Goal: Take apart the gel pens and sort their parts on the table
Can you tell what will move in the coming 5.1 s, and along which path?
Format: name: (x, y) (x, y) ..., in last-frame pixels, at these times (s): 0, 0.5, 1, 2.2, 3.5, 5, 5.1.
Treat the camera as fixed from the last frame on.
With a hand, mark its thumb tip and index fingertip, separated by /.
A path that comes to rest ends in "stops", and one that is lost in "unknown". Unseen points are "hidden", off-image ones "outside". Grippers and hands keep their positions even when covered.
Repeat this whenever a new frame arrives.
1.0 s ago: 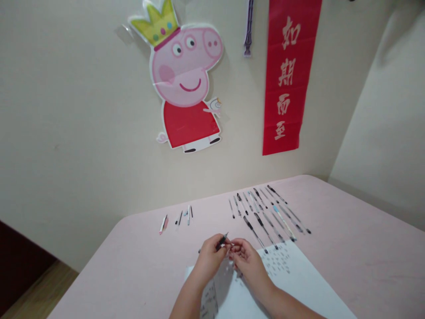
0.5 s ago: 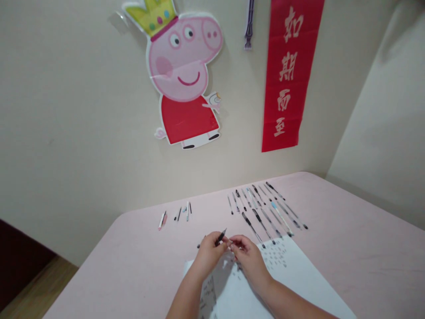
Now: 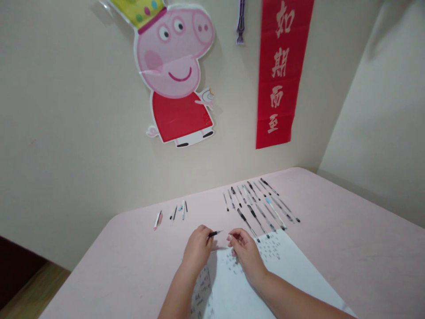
left hand: (209, 238)/(215, 238) (213, 242)/(217, 242) (213, 242)/(218, 244) (215, 242)/(217, 247) (216, 242)/(216, 247) (217, 241)/(221, 243) (217, 238)/(218, 243)
right hand: (228, 235)/(230, 236) (228, 236)/(230, 236) (226, 239)/(227, 238) (224, 241)/(226, 246) (224, 240)/(227, 249) unknown

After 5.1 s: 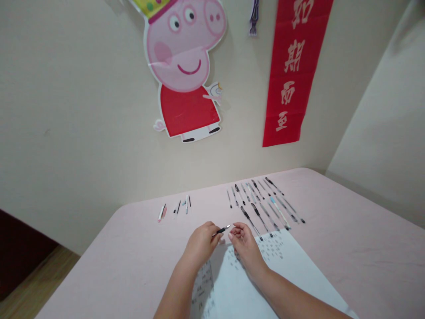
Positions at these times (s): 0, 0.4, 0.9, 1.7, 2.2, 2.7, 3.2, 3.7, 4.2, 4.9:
clear gel pen with black grip: (216, 233) (217, 233) (235, 248) (240, 236) (240, 239) (240, 242) (242, 244) (239, 251) stops
small silver pen tip cone: (228, 227) (227, 226) (230, 229) (225, 241) (226, 249) (225, 247) (227, 251) (228, 260) stops
left hand: (220, 234)/(221, 239) (223, 235)/(222, 241) (212, 262)/(214, 253) (224, 286)/(228, 270) stops
right hand: (231, 233)/(233, 227) (231, 249)/(222, 228) (230, 238)/(227, 228) (225, 244)/(223, 241) (226, 249)/(226, 250) (226, 250)/(225, 250) (229, 252)/(227, 253) (228, 261)/(227, 263) stops

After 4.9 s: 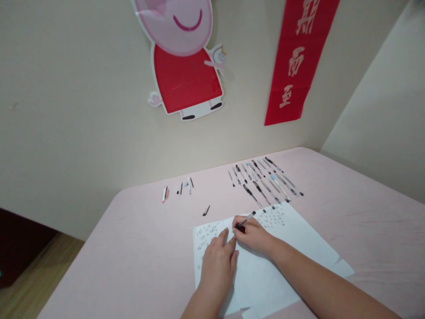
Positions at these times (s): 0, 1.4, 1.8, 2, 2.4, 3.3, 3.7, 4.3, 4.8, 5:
clear gel pen with black grip: (245, 222) (245, 221) (245, 222) (245, 220) (245, 221) (250, 217) (247, 218) (244, 210) (240, 208) (240, 208)
small silver pen tip cone: (234, 232) (235, 230) (235, 231) (236, 231) (236, 230) (233, 219) (229, 216) (228, 208) (224, 207) (224, 209)
clear pen cap with black clip: (206, 211) (206, 211) (206, 211) (206, 211) (206, 211) (206, 211) (206, 211) (206, 208) (215, 210) (216, 210)
right hand: (236, 230)/(234, 233) (238, 229)/(236, 232) (238, 229)/(236, 232) (238, 230)/(236, 233) (239, 230)/(237, 232) (237, 220)/(233, 220) (236, 216)/(230, 215) (238, 208)/(234, 210) (239, 206)/(239, 208) (238, 207)/(238, 210)

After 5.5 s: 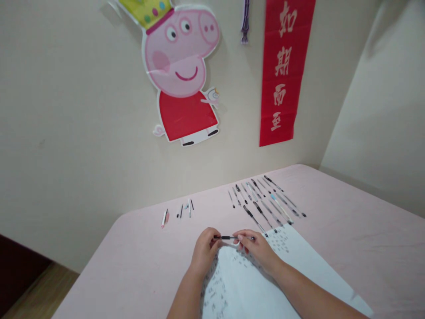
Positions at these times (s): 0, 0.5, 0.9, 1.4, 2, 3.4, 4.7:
clear gel pen with black grip: (236, 237) (237, 238) (237, 239) (237, 239) (236, 238) (244, 223) (244, 223)
clear pen cap with black clip: (218, 237) (219, 241) (220, 243) (220, 243) (220, 239) (236, 208) (236, 208)
left hand: (218, 243)/(221, 239) (220, 244)/(223, 243) (221, 245)/(224, 245) (220, 247)/(224, 246) (223, 243)/(222, 237) (223, 239)/(222, 235) (196, 208)/(192, 203)
right hand: (236, 236)/(233, 237) (238, 234)/(234, 238) (237, 235)/(234, 239) (238, 236)/(234, 240) (237, 236)/(233, 236) (236, 254)/(230, 257) (235, 257)/(227, 262)

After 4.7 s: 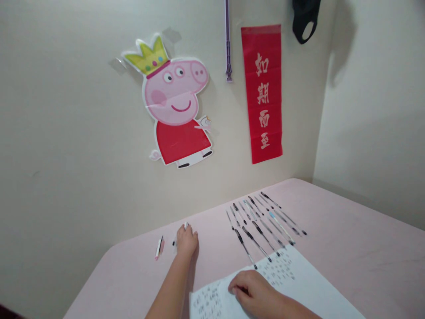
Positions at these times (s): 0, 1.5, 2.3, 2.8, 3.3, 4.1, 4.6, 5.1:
white pen barrel: (187, 228) (205, 230) (212, 229) (212, 228) (211, 227) (226, 263) (218, 257) (220, 257)
black ink refill: hidden (207, 226) (214, 228) (213, 227) (212, 226) (230, 258) (243, 245) (243, 241)
left hand: (194, 232)/(190, 227) (206, 235)/(207, 230) (206, 236)/(209, 235) unknown
right hand: (238, 291)/(230, 298) (238, 292)/(229, 298) (238, 292)/(229, 299) (238, 291)/(229, 298) (236, 288)/(228, 291) (237, 268)/(229, 257) (250, 253)/(243, 241) (254, 249)/(248, 234)

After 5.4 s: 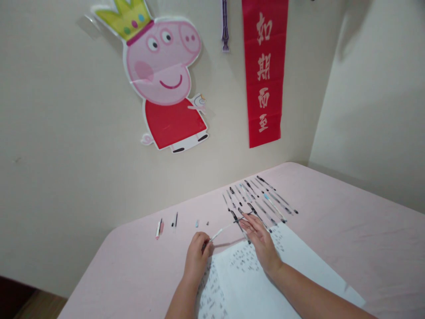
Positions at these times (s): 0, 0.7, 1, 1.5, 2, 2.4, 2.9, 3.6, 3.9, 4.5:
white pen barrel: (216, 235) (216, 236) (217, 237) (207, 226) (210, 216) (210, 215) (210, 215) (216, 234) (217, 235) (222, 237)
black ink refill: (236, 221) (231, 227) (224, 233) hidden hidden hidden hidden hidden hidden hidden
small metal pen tip cone: (208, 222) (208, 222) (208, 222) hidden hidden hidden hidden (227, 244) (226, 246) (237, 232)
left hand: (209, 244)/(211, 246) (208, 243)/(211, 243) (210, 245)/(213, 243) (204, 235)/(205, 234) (205, 227)/(206, 224) (205, 225)/(206, 224) (208, 226)/(207, 222) (229, 244)/(222, 244) (230, 247)/(222, 247) (219, 241)/(220, 248)
right hand: (247, 227)/(243, 214) (242, 236)/(235, 224) (233, 249)/(224, 233) (232, 253)/(221, 241) (233, 253)/(221, 241) (232, 252)/(221, 240) (232, 252)/(221, 240) (228, 246)/(225, 241) (227, 250)/(227, 250) (234, 234)/(236, 234)

